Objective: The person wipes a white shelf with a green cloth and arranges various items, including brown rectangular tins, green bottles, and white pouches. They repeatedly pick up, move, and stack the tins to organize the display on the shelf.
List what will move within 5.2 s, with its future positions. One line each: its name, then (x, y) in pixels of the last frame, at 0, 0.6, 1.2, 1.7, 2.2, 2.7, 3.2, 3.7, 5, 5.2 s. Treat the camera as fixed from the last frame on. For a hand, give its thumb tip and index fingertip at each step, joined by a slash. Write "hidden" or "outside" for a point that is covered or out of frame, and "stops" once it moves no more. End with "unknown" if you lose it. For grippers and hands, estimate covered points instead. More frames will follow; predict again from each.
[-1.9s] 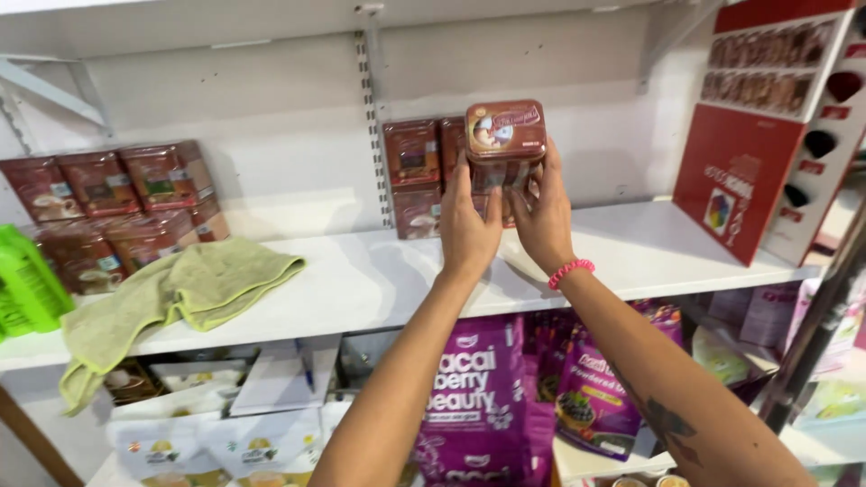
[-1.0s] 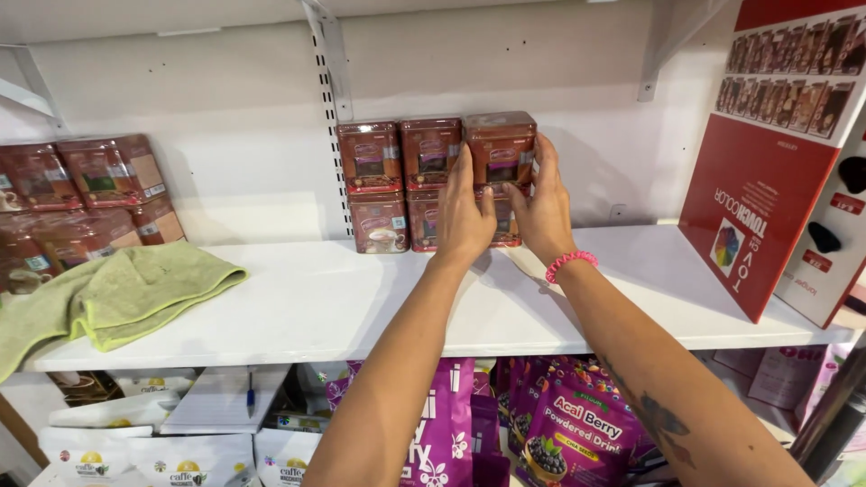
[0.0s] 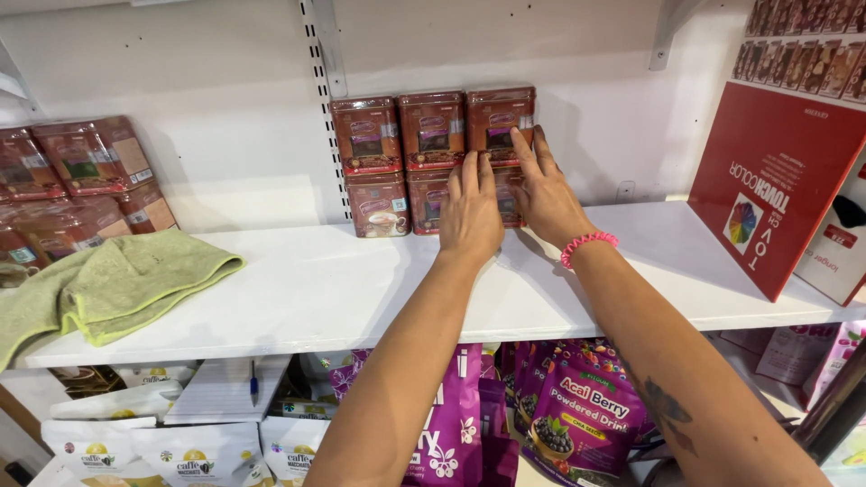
brown rectangular tin: (74, 227) (74, 227) (74, 227) (74, 227) (57, 237) (73, 238) (62, 187) (266, 183) (591, 218) (590, 217)
left hand: (487, 208)/(479, 155) (494, 211)/(482, 164) (302, 200)/(253, 154) (12, 260)/outside (14, 270)/outside (23, 273)/outside outside (229, 210)/(177, 173) (579, 259)/(551, 210) (582, 258)/(549, 211)
right hand: (517, 193)/(516, 128) (513, 195)/(526, 127) (334, 193)/(316, 125) (27, 258)/(7, 199) (18, 273)/(23, 202) (31, 276)/(64, 208) (24, 243)/(39, 167) (246, 225)/(250, 142) (604, 234)/(617, 181) (600, 230)/(619, 180)

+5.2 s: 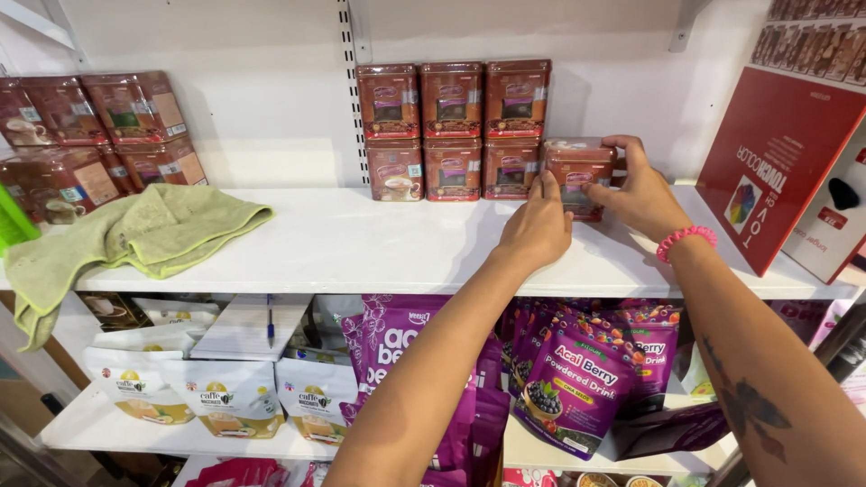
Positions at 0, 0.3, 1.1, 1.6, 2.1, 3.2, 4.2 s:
brown rectangular tin: (578, 177) (580, 172) (583, 162) (581, 163) (581, 156) (475, 177) (475, 177)
left hand: (566, 214)/(540, 171) (563, 218)/(554, 175) (561, 208)/(566, 169) (558, 209)/(556, 182) (568, 203)/(554, 176) (167, 185)/(135, 154) (104, 142)/(65, 118)
right hand: (584, 189)/(607, 143) (585, 183)/(612, 138) (595, 190)/(601, 161) (587, 200)/(588, 182) (581, 210)/(577, 184) (216, 193)/(211, 137) (120, 153)/(111, 102)

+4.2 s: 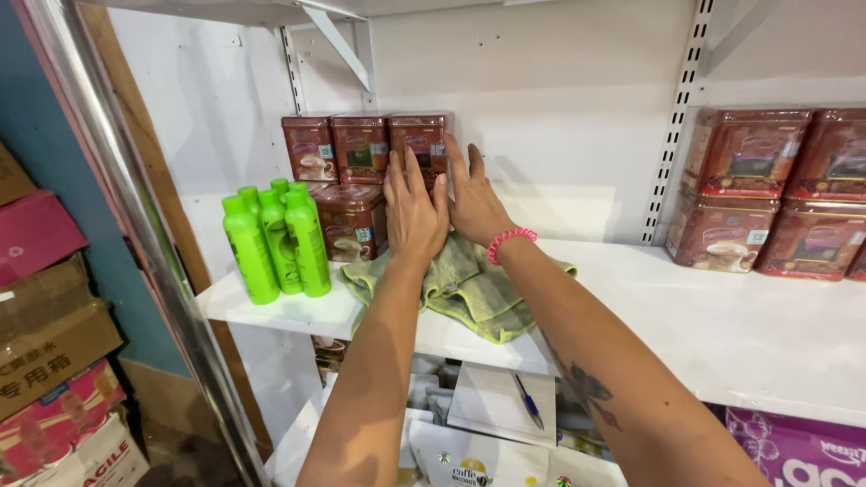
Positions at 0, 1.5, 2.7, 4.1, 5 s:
brown rectangular tin: (419, 143) (457, 133) (803, 175) outside outside
left hand: (442, 177)/(406, 148) (447, 166)/(417, 126) (864, 243)/(820, 176) outside outside
right hand: (440, 187)/(452, 134) (448, 172)/(483, 116) (841, 244)/outside outside outside

